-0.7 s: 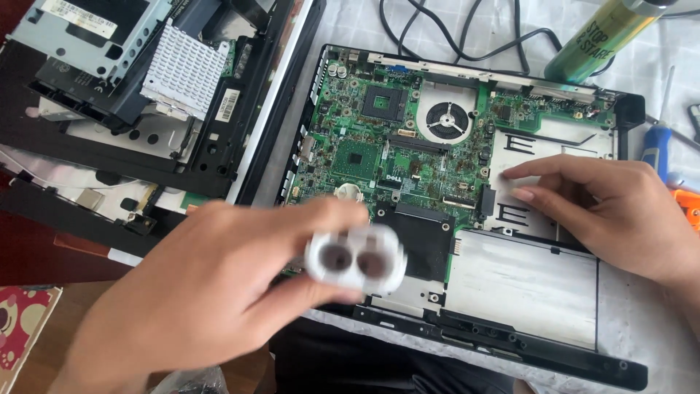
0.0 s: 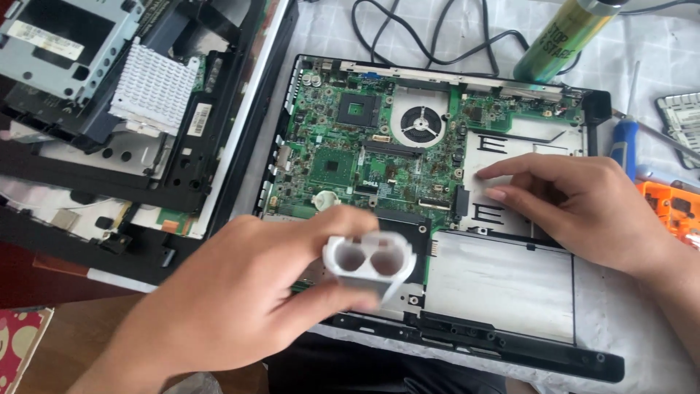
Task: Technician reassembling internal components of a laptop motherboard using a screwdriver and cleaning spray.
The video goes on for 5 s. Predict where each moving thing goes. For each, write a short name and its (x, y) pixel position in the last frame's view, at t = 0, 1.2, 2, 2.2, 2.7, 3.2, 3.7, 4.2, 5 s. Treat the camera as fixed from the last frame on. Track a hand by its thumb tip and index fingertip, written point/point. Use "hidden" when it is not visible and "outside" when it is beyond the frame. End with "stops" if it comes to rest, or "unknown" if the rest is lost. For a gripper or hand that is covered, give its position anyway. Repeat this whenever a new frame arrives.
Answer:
white and gray cleaning brush tool: (366, 266) (268, 233) (259, 227) (218, 210) (254, 239) (199, 213) (274, 233) (220, 204) (278, 177)
left hand: (370, 291)/(373, 237) (263, 265)/(251, 215) (269, 259)/(266, 202) (259, 249)/(235, 201) (275, 247)/(234, 232) (245, 225)/(191, 217) (277, 233)/(236, 214) (253, 218)/(205, 195) (309, 213)/(286, 173)
right hand: (498, 196)/(482, 179) (498, 196)/(481, 180) (499, 194)/(483, 178) (500, 194)/(483, 177) (500, 194)/(483, 176) (492, 226)/(480, 201) (432, 260)/(420, 228) (436, 250)/(423, 228) (436, 249)/(423, 227)

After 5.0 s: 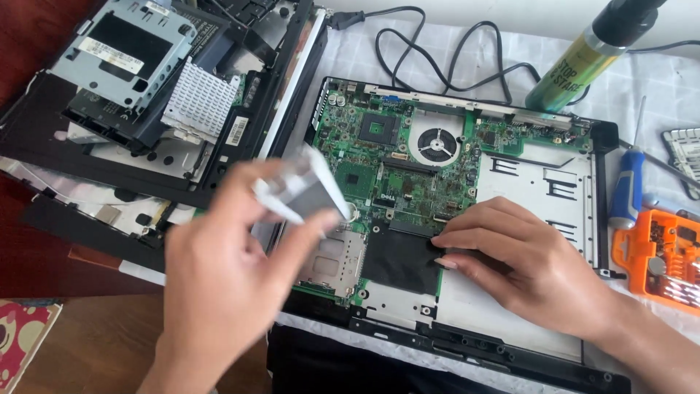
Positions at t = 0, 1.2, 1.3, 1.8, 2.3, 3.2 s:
white and gray cleaning brush tool: (306, 193) (393, 200) (339, 155) (320, 128) (337, 113) (438, 181)
left hand: (333, 226)/(313, 189) (404, 218)/(372, 209) (369, 190)/(338, 180) (353, 150)/(317, 136) (361, 136)/(322, 121) (432, 198)/(445, 157)

